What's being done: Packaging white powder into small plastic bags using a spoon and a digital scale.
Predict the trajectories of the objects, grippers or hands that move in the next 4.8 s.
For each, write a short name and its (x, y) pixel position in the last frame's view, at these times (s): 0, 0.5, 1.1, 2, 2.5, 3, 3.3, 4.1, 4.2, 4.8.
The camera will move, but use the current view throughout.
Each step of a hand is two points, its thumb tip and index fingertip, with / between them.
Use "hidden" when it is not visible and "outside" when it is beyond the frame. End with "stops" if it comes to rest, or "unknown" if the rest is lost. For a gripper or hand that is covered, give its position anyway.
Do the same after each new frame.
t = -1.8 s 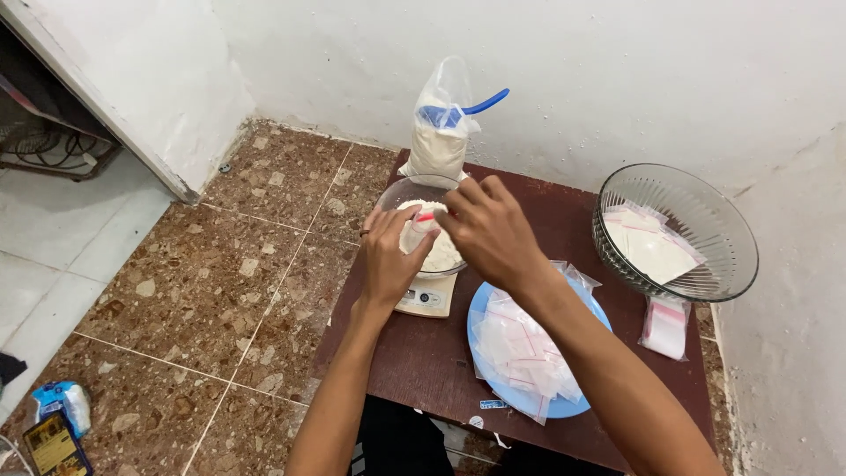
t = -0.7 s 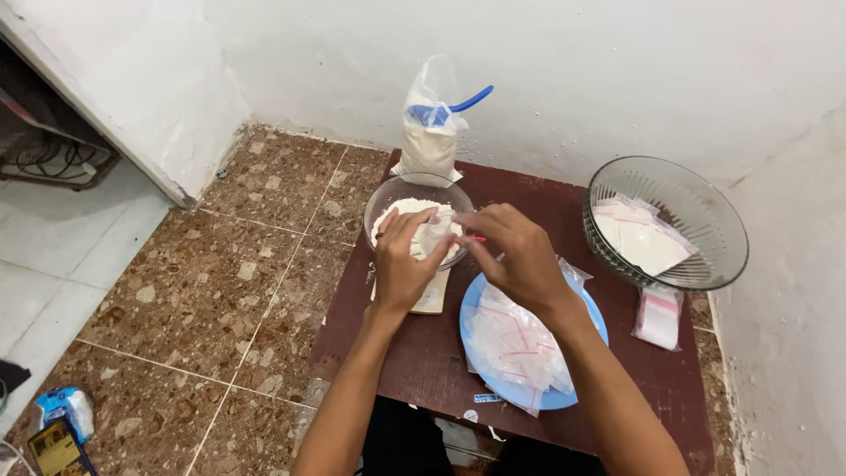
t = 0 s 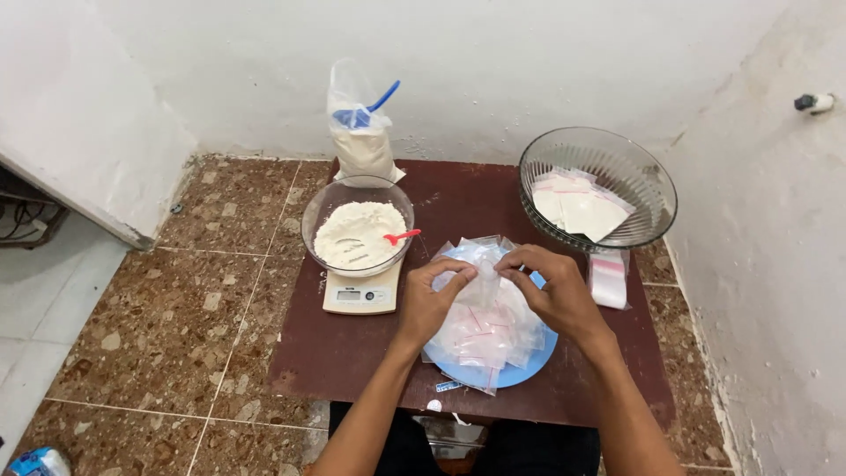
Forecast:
small clear zip bag with red seal: (484, 282) (493, 278) (490, 287) (500, 281) (488, 255) (486, 261) (490, 256) (487, 256) (486, 256) (487, 267)
left hand: (475, 273)/(476, 270) (479, 272)/(482, 273) (486, 274)/(485, 272) (510, 311)/(505, 291) (500, 285)/(494, 271) (508, 288)/(502, 276) (501, 285)/(495, 273) (489, 288)/(487, 279) (491, 287)/(489, 278) (482, 272)/(478, 261)
right hand: (504, 270)/(497, 269) (510, 276)/(509, 266) (498, 280)/(499, 276) (524, 263)/(520, 260) (503, 292)/(499, 287) (504, 292)/(500, 290) (507, 289)/(505, 288) (492, 291)/(489, 297) stops

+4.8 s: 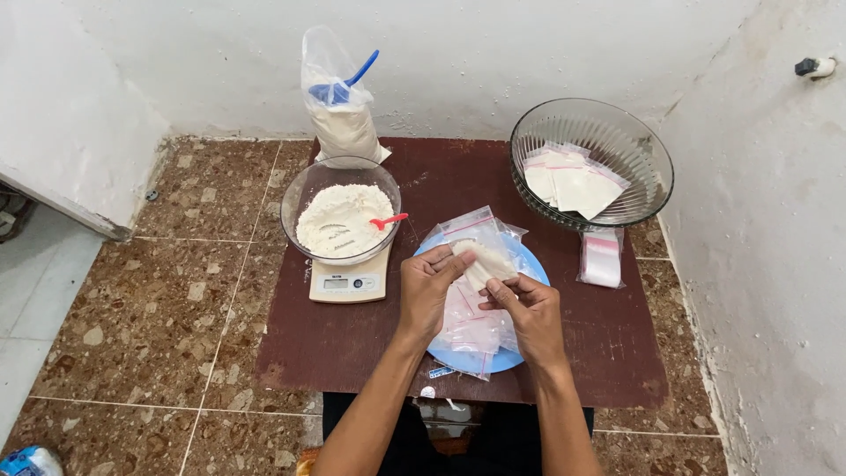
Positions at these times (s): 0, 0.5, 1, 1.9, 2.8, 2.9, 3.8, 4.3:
small clear zip bag with red seal: (480, 251) (479, 251) (478, 258) (483, 265) (472, 262) (474, 262) (467, 276) (469, 273)
left hand: (475, 256)/(471, 244) (471, 251)/(465, 238) (483, 274)/(481, 264) (465, 278)/(473, 274) (456, 275)/(461, 267) (465, 275)/(468, 270) (491, 269)/(479, 266) (496, 282)/(488, 270)
right hand: (488, 280)/(486, 289) (481, 288)/(479, 280) (480, 286)/(472, 282) (475, 274)/(475, 272) (491, 284)/(484, 284) (490, 285)/(482, 286) (485, 291)/(478, 300) (484, 292)/(476, 298)

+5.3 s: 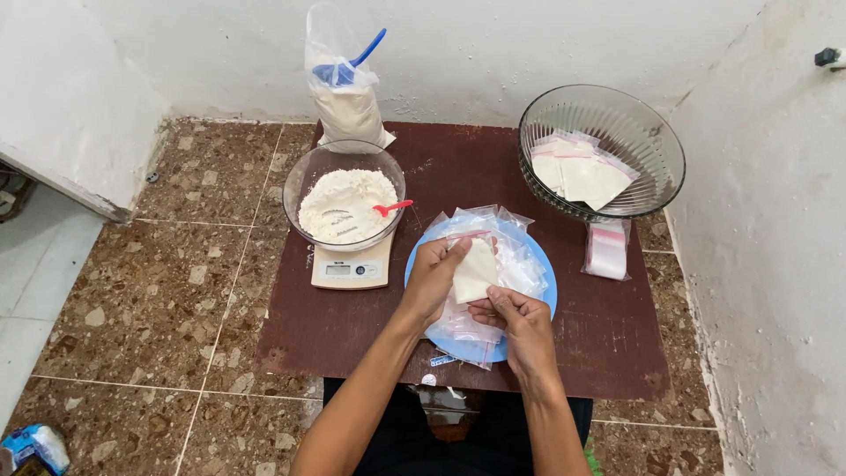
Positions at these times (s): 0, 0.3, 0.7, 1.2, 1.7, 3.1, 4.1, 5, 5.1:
small clear zip bag with red seal: (473, 266) (475, 265) (480, 268) (476, 271) (477, 273) (471, 274) (464, 276) stops
left hand: (462, 249)/(468, 255) (461, 247)/(476, 251) (462, 251)/(477, 247) (468, 249)/(484, 243) (465, 246)/(480, 243) (462, 242)/(474, 252) (497, 285)/(490, 262) (496, 274)/(485, 258) (496, 269)/(484, 254)
right hand: (488, 289)/(478, 295) (502, 275)/(497, 269) (466, 247)/(477, 254) (497, 250)/(484, 263) (500, 253)/(479, 265) (473, 279)/(462, 286) (477, 289)/(454, 292) (472, 301)/(452, 304) (471, 302)/(451, 305)

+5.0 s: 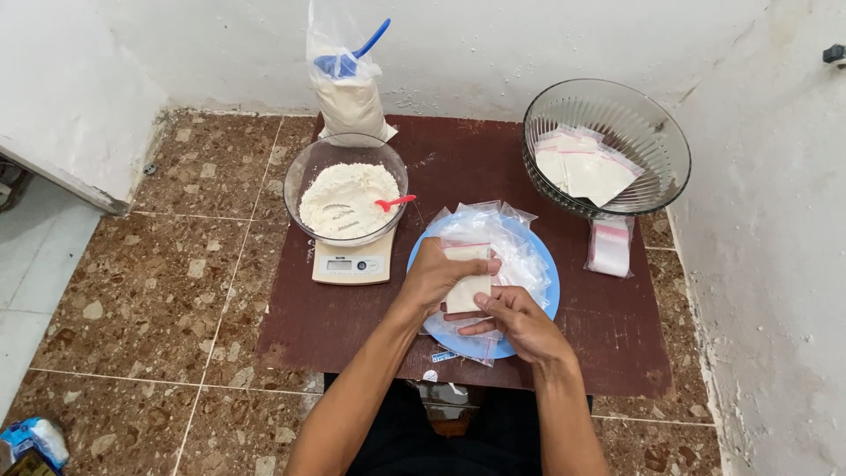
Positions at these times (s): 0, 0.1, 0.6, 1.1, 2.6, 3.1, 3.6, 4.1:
small clear zip bag with red seal: (467, 278) (467, 277) (467, 272) (469, 277) (455, 266) (483, 250) (517, 264) (503, 246)
left hand: (502, 271)/(490, 254) (502, 266)/(490, 250) (466, 233)/(490, 227) (470, 236)/(493, 243) (414, 212)/(470, 216) (433, 193)/(504, 205) (485, 168)/(546, 195) (488, 178)/(529, 199)
right hand: (476, 297)/(456, 300) (475, 298)/(455, 301) (475, 284)/(453, 289) (482, 257)/(478, 273) (483, 289)/(466, 289) (564, 271)/(496, 253) (558, 274)/(530, 250) (541, 253)/(510, 231)

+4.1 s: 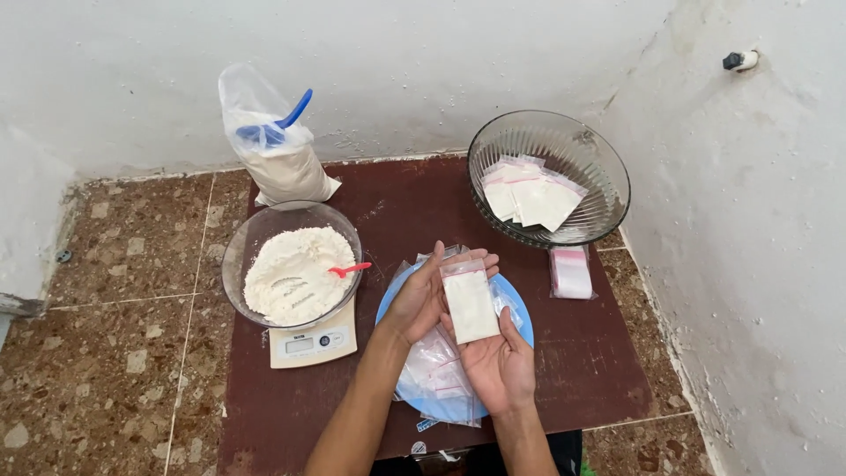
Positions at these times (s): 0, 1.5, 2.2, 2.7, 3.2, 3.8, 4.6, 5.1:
small clear zip bag with red seal: (469, 301) (523, 178) (514, 195) (521, 200) stops
left hand: (442, 242)/(487, 253) (432, 245)/(443, 224) (432, 248)/(441, 223) (449, 278)/(461, 257) (416, 355)/(417, 331) (419, 349)/(420, 345) (396, 334)/(387, 327) (426, 332)/(422, 324)
right hand: (508, 307)/(473, 285) (521, 180)/(522, 183) (523, 179)/(523, 170) (522, 224)/(513, 206) (440, 345)/(432, 318) (449, 341)/(441, 329) (444, 336)/(444, 332) (426, 336)/(430, 334)

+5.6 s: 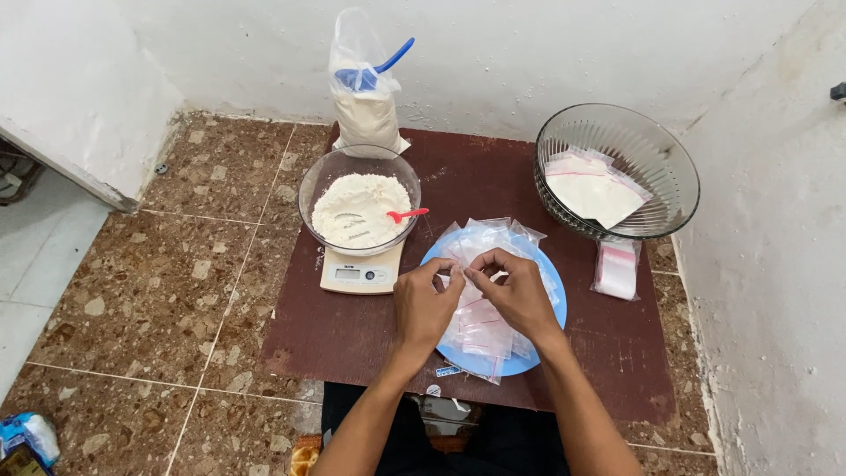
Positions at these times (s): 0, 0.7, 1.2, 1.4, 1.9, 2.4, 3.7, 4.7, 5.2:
small red plastic spoon: (404, 214) (404, 214) (404, 214) (404, 214) (404, 214) (404, 214) (396, 215) (367, 220) (383, 181)
small clear zip bag with red seal: (464, 278) (472, 274) (469, 273) (468, 266) (468, 265) (450, 274) (316, 241) (292, 243) (327, 207)
left hand: (457, 270)/(460, 266) (462, 266)/(458, 278) (470, 271)/(468, 279) (461, 264)/(437, 238) (445, 268)/(437, 264) (465, 283)/(447, 252) (335, 241)/(311, 224) (313, 245)/(288, 229) (349, 209)/(324, 183)
right hand: (468, 274)/(470, 269) (485, 255)/(483, 254) (476, 265)/(471, 261) (478, 265)/(478, 255) (487, 266)/(484, 253) (460, 272)/(447, 260) (411, 211)/(411, 210) (377, 220)/(375, 218) (389, 181)/(383, 174)

